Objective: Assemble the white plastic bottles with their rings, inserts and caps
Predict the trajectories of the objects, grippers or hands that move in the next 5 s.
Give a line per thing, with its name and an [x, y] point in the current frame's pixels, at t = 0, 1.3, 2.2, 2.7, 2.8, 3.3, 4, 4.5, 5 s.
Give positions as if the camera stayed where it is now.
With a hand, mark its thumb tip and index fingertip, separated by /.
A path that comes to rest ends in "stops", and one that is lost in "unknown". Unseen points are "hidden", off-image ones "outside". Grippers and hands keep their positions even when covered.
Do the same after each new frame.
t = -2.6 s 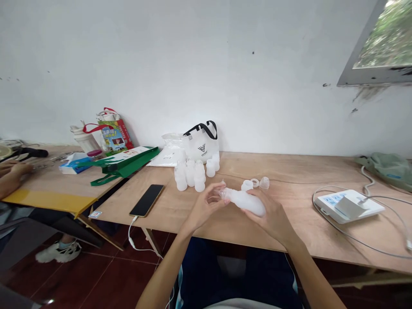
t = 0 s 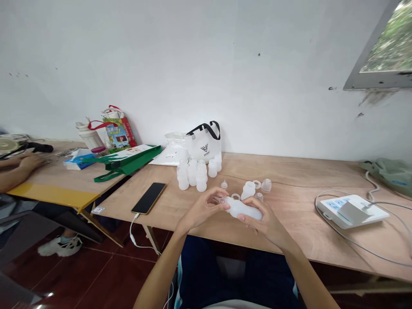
white plastic bottle: [245, 210] [239, 217] [249, 207] [251, 208] [251, 208] [236, 208] [189, 182] stops
clear bottle cap: hidden [219, 210] [222, 193] [225, 196] [226, 197] [222, 188] hidden hidden hidden
left hand: [232, 208]/[230, 197] [232, 219]/[232, 214] [232, 198]/[230, 190] [232, 201]/[232, 193] [233, 203]/[233, 193] [231, 200]/[223, 185] [190, 183]/[187, 172] [192, 183]/[184, 171] [219, 206]/[218, 199]
right hand: [239, 214]/[240, 210] [241, 215]/[237, 213] [245, 210]/[248, 198] [243, 213]/[248, 201] [243, 212]/[248, 203] [239, 204]/[231, 200] [261, 197]/[257, 201] [242, 209]/[240, 209] [236, 212]/[235, 213]

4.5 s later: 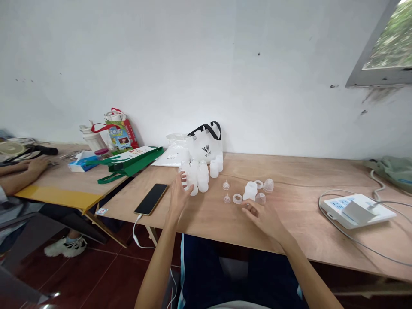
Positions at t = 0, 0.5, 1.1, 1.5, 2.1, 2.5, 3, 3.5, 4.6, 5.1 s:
left hand: [194, 184]/[186, 171] [221, 207]/[220, 199] [238, 216]/[238, 209] [239, 215]/[238, 208] [239, 214]/[238, 208] [238, 214]/[237, 208] [239, 214]/[238, 208] [238, 214]/[238, 208] [239, 214]/[238, 209] [228, 204]/[230, 198]

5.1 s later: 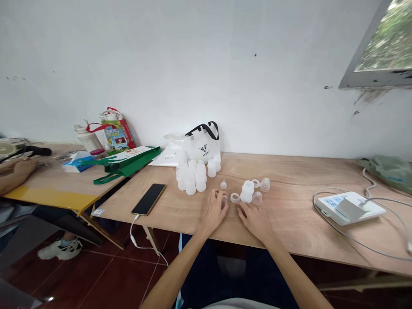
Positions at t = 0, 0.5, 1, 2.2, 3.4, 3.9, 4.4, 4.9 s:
clear nipple insert: [225, 197] hidden hidden [226, 199] [229, 202] [236, 205] stops
right hand: [240, 209]/[237, 206] [239, 209]/[236, 200] [237, 208]/[236, 197] [231, 201]/[234, 194] [236, 202]/[231, 197] [236, 202]/[232, 199] [239, 201]/[236, 201] [236, 202]/[237, 208]

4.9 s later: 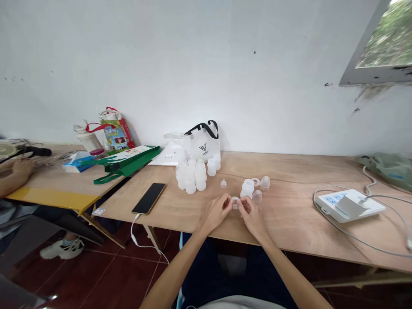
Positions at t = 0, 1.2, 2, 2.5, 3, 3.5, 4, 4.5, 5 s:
white screw ring: [236, 203] [236, 201] [237, 202] [237, 204] [238, 204] [238, 203] [234, 199] [231, 190] [230, 192]
clear nipple insert: [236, 205] [236, 204] [236, 204] hidden hidden hidden [234, 199] [230, 184] [230, 186]
left hand: [233, 202]/[231, 206] [235, 202]/[231, 209] [235, 204]/[231, 211] [234, 209]/[228, 213] [234, 212]/[229, 214] [233, 208]/[229, 212] [232, 198]/[231, 204] [231, 196]/[227, 189] [231, 196]/[230, 187]
right hand: [236, 201]/[237, 207] [236, 201]/[239, 208] [236, 202]/[242, 211] [237, 205]/[241, 211] [239, 206]/[241, 211] [237, 202]/[242, 212] [238, 200]/[237, 209] [250, 195]/[254, 185] [246, 196]/[251, 190]

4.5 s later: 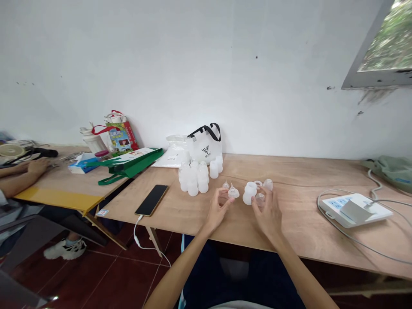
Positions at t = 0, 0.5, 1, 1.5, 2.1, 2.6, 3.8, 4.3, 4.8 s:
white plastic bottle: [249, 193] [248, 197] [248, 201] [246, 205] [248, 206] [251, 205] [258, 197] [242, 206] [258, 200]
white screw ring: [234, 193] [232, 195] [226, 188] [233, 196] [235, 196] [238, 195] [249, 190] [234, 198] [248, 193]
clear nipple insert: [232, 187] [232, 189] [221, 183] [227, 193] [229, 191] [232, 190] [244, 185] [230, 194] [243, 189]
clear bottle cap: [260, 199] [260, 199] hidden hidden hidden hidden hidden hidden [217, 186]
left hand: [234, 199]/[229, 192] [234, 199]/[232, 189] [230, 193]/[227, 183] [237, 201]/[231, 195] [232, 203]/[228, 184] [232, 202]/[225, 184] [233, 205]/[232, 200] [238, 213]/[236, 203] [225, 188]/[220, 183]
right hand: [253, 198]/[256, 188] [248, 199]/[254, 193] [246, 205]/[246, 195] [245, 209]/[241, 200] [248, 203]/[244, 196] [251, 202]/[246, 196] [252, 200]/[253, 190] [241, 207]/[238, 195] [253, 202]/[251, 192]

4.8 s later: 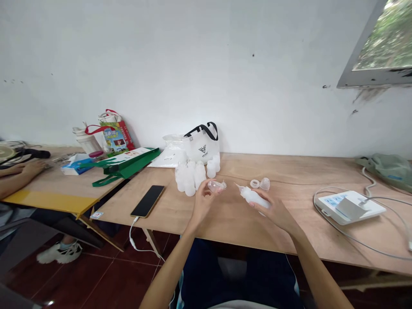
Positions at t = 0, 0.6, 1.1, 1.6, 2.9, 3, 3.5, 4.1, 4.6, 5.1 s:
white plastic bottle: [255, 199] [246, 207] [238, 210] [170, 182] [176, 187] stops
white screw ring: [245, 192] [233, 199] [227, 197] hidden hidden hidden hidden hidden hidden hidden
clear bottle cap: [214, 186] [226, 196] [222, 192] [161, 172] [173, 178] stops
left hand: [222, 188]/[217, 183] [236, 203]/[231, 194] [233, 202]/[224, 187] [171, 175]/[160, 164] [212, 190]/[213, 184] [225, 202]/[228, 199] [228, 208]/[232, 205] stops
right hand: [250, 201]/[248, 192] [242, 210]/[241, 197] [241, 204]/[235, 199] [252, 195]/[243, 196] [244, 209]/[240, 206] stops

